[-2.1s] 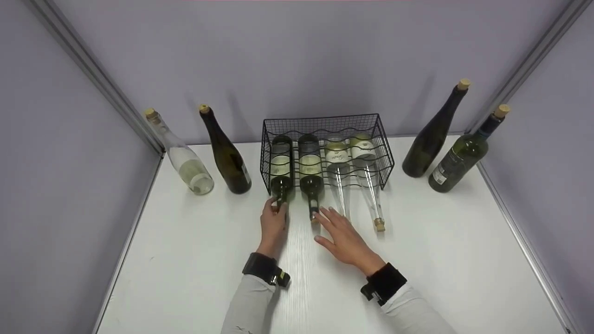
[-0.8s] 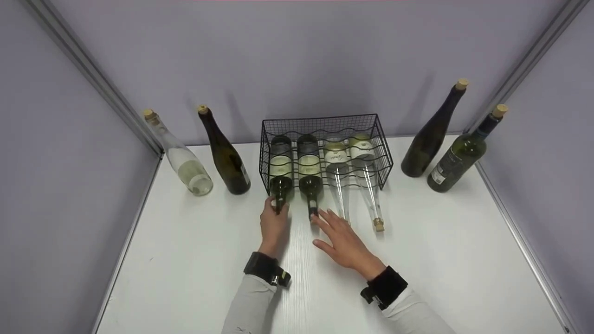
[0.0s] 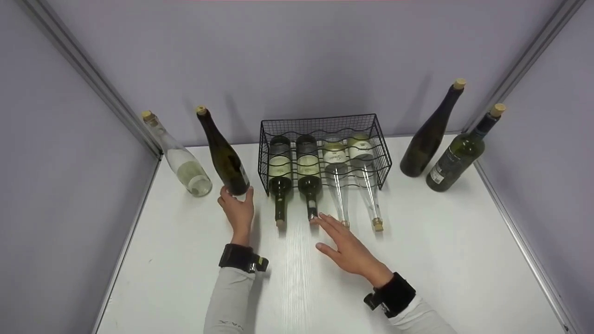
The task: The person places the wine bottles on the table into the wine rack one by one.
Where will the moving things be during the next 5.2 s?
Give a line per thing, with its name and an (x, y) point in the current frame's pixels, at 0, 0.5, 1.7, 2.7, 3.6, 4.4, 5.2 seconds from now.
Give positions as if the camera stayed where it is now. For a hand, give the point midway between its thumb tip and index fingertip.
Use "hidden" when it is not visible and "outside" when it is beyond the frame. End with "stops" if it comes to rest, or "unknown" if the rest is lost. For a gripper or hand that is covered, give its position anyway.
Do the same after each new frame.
tall dark wine bottle with white label: (225, 157) (225, 157) (223, 158) (239, 183) (265, 201) (263, 201) (271, 188)
left hand: (237, 186) (224, 170) (223, 151) (241, 178) (275, 202) (286, 208) (293, 197)
right hand: (314, 233) (313, 225) (308, 221) (306, 222) (301, 219) (297, 228) (308, 230)

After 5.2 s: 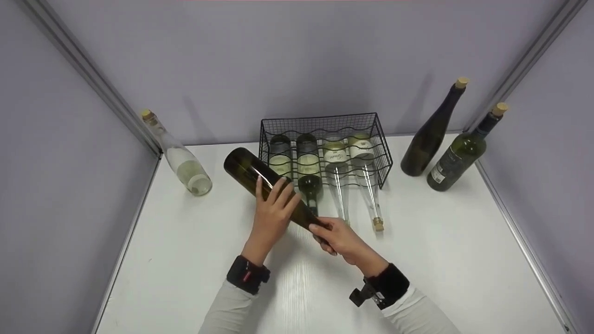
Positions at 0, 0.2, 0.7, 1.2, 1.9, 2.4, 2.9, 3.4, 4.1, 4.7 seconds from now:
tall dark wine bottle with white label: (271, 187) (277, 182) (305, 171) (332, 167) (358, 165) (368, 163) (373, 161) (374, 160) (373, 157) (372, 152)
left hand: (294, 197) (297, 196) (309, 201) (322, 206) (337, 210) (338, 213) unknown
right hand: (309, 230) (315, 229) (324, 219) (339, 212) (360, 206) (368, 204) (373, 200) (374, 199) (375, 193) (377, 190)

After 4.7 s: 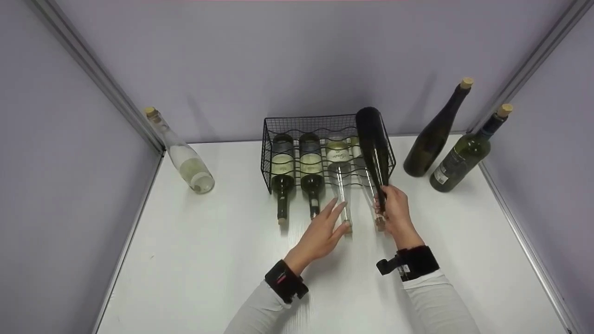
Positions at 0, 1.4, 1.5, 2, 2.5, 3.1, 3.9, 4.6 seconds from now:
right hand: (380, 190) (383, 183) (384, 182) (383, 184) (382, 184) (381, 185) (360, 198) (341, 209)

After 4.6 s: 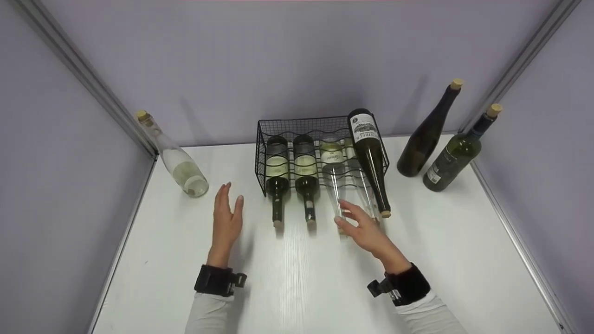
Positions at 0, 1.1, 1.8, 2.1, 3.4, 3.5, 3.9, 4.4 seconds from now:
clear wine bottle with white and gold label: (176, 161) (176, 161) (178, 160) (182, 163) (216, 165) (221, 167) (230, 181) (250, 189)
left hand: (233, 190) (172, 163) (164, 148) (170, 149) (222, 156) (227, 157) (247, 167) (276, 188)
right hand: (336, 210) (316, 215) (306, 219) (306, 219) (305, 216) (306, 215) (309, 209) (318, 198)

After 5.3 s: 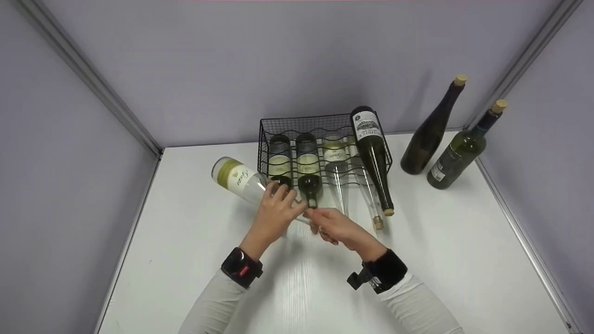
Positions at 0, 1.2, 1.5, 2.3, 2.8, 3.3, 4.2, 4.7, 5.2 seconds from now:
clear wine bottle with white and gold label: (261, 192) (272, 181) (277, 180) (311, 166) (328, 165) (343, 162) (339, 156) (337, 153) (336, 151)
left hand: (296, 205) (304, 205) (306, 201) (316, 205) (322, 207) (326, 209) stops
right hand: (304, 218) (309, 227) (310, 223) (326, 215) (336, 211) (346, 205) (343, 196) (340, 193) (337, 191)

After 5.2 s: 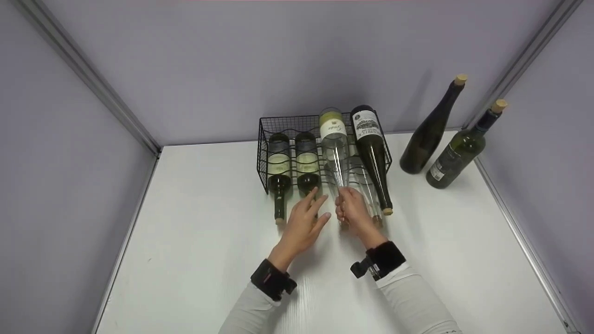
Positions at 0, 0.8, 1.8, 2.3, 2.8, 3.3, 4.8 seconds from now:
left hand: (327, 205) (327, 205) (326, 207) (329, 208) (341, 207) (349, 207) (359, 210)
right hand: (337, 190) (337, 192) (348, 200) (364, 192) (397, 183) (426, 174) (471, 141)

